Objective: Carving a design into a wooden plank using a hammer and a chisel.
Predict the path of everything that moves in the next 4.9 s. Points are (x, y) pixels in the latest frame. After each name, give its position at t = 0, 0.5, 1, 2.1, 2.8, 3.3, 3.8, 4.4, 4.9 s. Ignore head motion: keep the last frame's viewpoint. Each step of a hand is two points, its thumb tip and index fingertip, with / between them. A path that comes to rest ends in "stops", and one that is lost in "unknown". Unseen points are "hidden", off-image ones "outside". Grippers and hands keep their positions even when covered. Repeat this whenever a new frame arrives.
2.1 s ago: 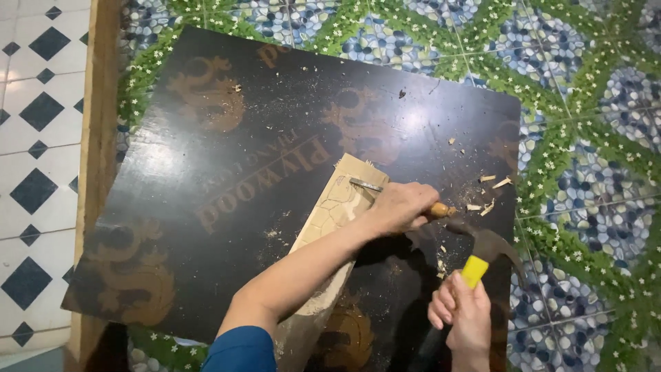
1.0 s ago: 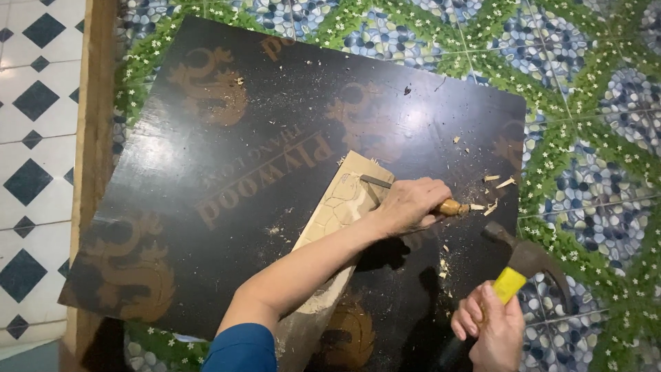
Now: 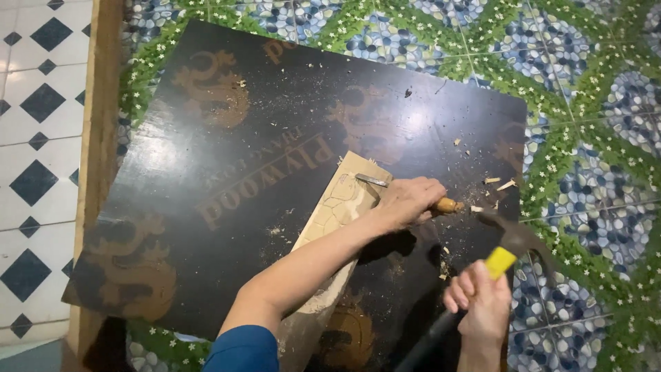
claw hammer with yellow and black handle: (492, 273) (500, 284) (499, 290) (495, 281) (498, 289) (502, 257) (497, 265) (485, 274) (483, 276)
chisel with wooden handle: (411, 193) (421, 200) (418, 198) (418, 194) (419, 194) (421, 183) (418, 185) stops
left hand: (436, 204)/(437, 198) (457, 209)/(447, 205) (436, 208)/(447, 201) (450, 202)/(443, 199) (457, 202)/(446, 198) (457, 192)/(446, 187) (457, 189)/(446, 187) (442, 191)/(441, 190) (438, 190)/(438, 191)
right hand: (478, 265)/(479, 267) (489, 274)/(487, 278) (488, 281)/(484, 282) (482, 273)/(480, 275) (485, 280)/(481, 280) (484, 250)/(483, 246) (476, 258)/(479, 261) (472, 268)/(469, 269) (469, 267)/(468, 271)

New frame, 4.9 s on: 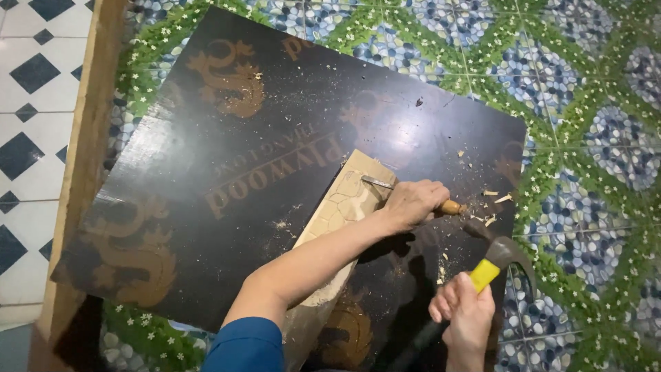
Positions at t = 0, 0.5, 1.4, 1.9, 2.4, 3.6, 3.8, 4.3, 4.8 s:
claw hammer with yellow and black handle: (476, 284) (473, 284) (478, 288) (491, 287) (478, 284) (487, 291) (499, 293) (503, 295) (506, 295)
chisel with wooden handle: (415, 195) (413, 194) (421, 200) (420, 193) (418, 195) (421, 193) (423, 193) (423, 187) (429, 203)
left hand: (436, 201)/(436, 201) (433, 200)/(435, 199) (452, 207)/(446, 204) (452, 198)/(446, 196) (443, 202)/(440, 201) (458, 198)/(448, 196) (460, 200)/(450, 198) (458, 194)/(450, 188) (471, 222)/(455, 211)
right hand: (463, 276)/(462, 279) (458, 279)/(460, 278) (467, 281)/(465, 285) (479, 278)/(477, 280) (466, 276)/(464, 281) (474, 284)/(472, 285) (485, 284)/(483, 284) (488, 287)/(485, 286) (492, 286)/(490, 288)

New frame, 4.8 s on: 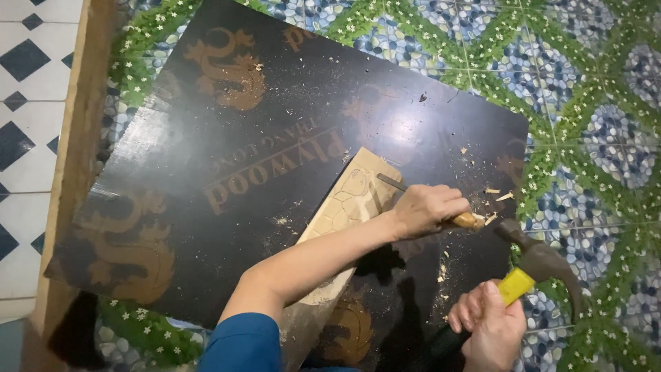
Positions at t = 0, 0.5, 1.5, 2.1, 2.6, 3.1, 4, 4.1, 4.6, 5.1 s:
claw hammer with yellow and black handle: (504, 295) (502, 295) (504, 296) (479, 277) (473, 268) (472, 265) (474, 280) (475, 281) (497, 290) (468, 279)
chisel with wooden handle: (430, 202) (424, 193) (420, 196) (415, 194) (411, 193) (408, 193) (418, 200) (418, 199) (417, 194) (409, 196)
left hand: (472, 222)/(455, 210) (463, 203)/(449, 200) (458, 205)/(446, 201) (453, 199)/(442, 199) (438, 203)/(434, 197) (426, 196)/(430, 194) (445, 206)/(438, 204) (449, 204)/(437, 203) (450, 200)/(437, 198) (430, 202)/(425, 206)
right hand: (491, 285)/(488, 287) (488, 286)/(483, 288) (490, 287)/(487, 287) (466, 269)/(464, 268) (462, 262)/(462, 264) (462, 256)/(462, 262) (464, 272)/(461, 275) (465, 273)/(463, 275) (484, 279)/(484, 283) (453, 271)/(458, 271)

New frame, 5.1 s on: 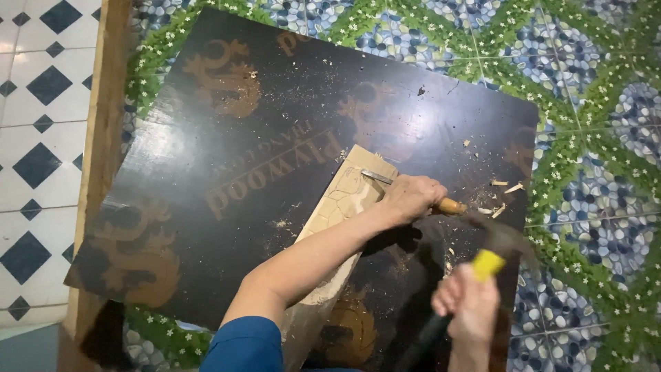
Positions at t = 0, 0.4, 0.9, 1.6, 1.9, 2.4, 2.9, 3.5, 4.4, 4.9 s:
claw hammer with yellow and black handle: (477, 276) (467, 272) (488, 285) (464, 274) (464, 270) (483, 273) (462, 264) (479, 283) (477, 287) (456, 267)
chisel with wooden handle: (415, 192) (409, 188) (414, 196) (408, 190) (406, 190) (400, 189) (396, 186) (399, 185) (399, 189) (392, 187)
left hand: (436, 197)/(432, 202) (424, 189)/(424, 193) (441, 202)/(433, 202) (428, 193)/(426, 197) (424, 194)/(424, 196) (419, 196)/(419, 196) (415, 188)/(411, 191) (425, 188)/(418, 191) (423, 192)/(417, 196) (415, 192)/(412, 194)
right hand: (462, 267)/(467, 268) (458, 265)/(454, 266) (478, 276)/(475, 280) (455, 268)/(453, 267) (455, 262)/(453, 265) (474, 262)/(478, 264) (452, 258)/(455, 260) (470, 276)/(467, 280) (471, 279)/(468, 283) (447, 260)/(445, 266)

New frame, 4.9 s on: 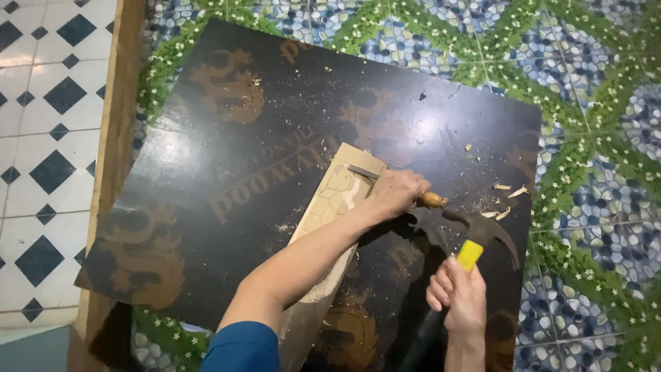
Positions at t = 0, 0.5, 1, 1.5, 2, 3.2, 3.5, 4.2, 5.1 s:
claw hammer with yellow and black handle: (463, 267) (473, 278) (473, 277) (483, 281) (487, 282) (458, 292) (460, 299) stops
chisel with wooden handle: (398, 186) (412, 193) (408, 185) (424, 197) (431, 221) (371, 197) (359, 218) (362, 253) (366, 275)
left hand: (421, 191)/(418, 193) (437, 195)/(431, 197) (444, 188)/(428, 188) (464, 213)/(442, 206) (459, 227)/(452, 227) (398, 210)/(408, 194) (383, 227)/(395, 210) (393, 267)/(405, 232) (389, 294)/(406, 249)
right hand: (453, 260)/(451, 265) (467, 270)/(462, 272) (466, 270)/(462, 271) (473, 274)/(469, 274) (480, 274)/(476, 278) (453, 279)/(450, 284) stops

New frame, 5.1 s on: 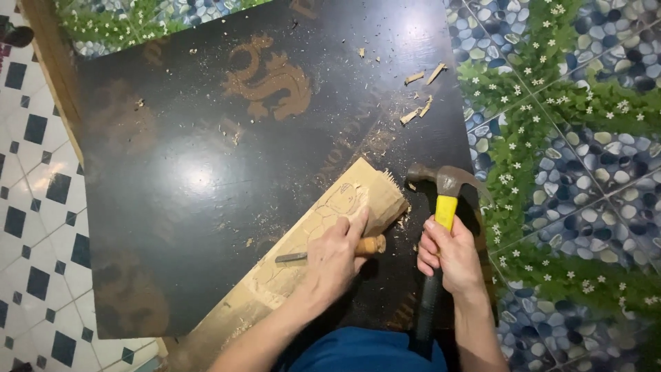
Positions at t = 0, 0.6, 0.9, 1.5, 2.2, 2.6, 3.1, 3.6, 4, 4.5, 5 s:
claw hammer with yellow and black handle: (441, 238) (440, 238) (443, 237) (440, 237) (435, 232) (436, 233) (417, 237) (339, 187) (297, 218) (237, 156) (243, 196)
chisel with wooden handle: (333, 251) (334, 241) (337, 255) (314, 217) (283, 221) (269, 229) (169, 334) (206, 340) (194, 331) (224, 272) (350, 244)
carved wooden plank: (289, 275) (289, 275) (289, 275) (289, 275) (289, 275) (289, 275) (292, 272) (248, 283) (229, 286) (245, 251) (263, 244)
left hand: (365, 259)/(365, 210) (366, 244)/(365, 197) (370, 259)/(372, 221) (334, 224)/(327, 191) (320, 201)/(313, 207) (295, 229)/(287, 218) (187, 327)/(179, 334) (230, 335)/(224, 327) (217, 323)/(209, 323) (244, 272)/(239, 270) (361, 254)/(368, 242)
right hand: (428, 220)/(430, 224) (428, 220)/(430, 225) (430, 220)/(432, 225) (429, 218)/(428, 222) (427, 212)/(425, 217) (423, 212)/(426, 214) (405, 226)/(403, 212) (322, 176)/(319, 153) (278, 213)/(276, 192) (207, 155)/(207, 140) (244, 212)/(240, 199)

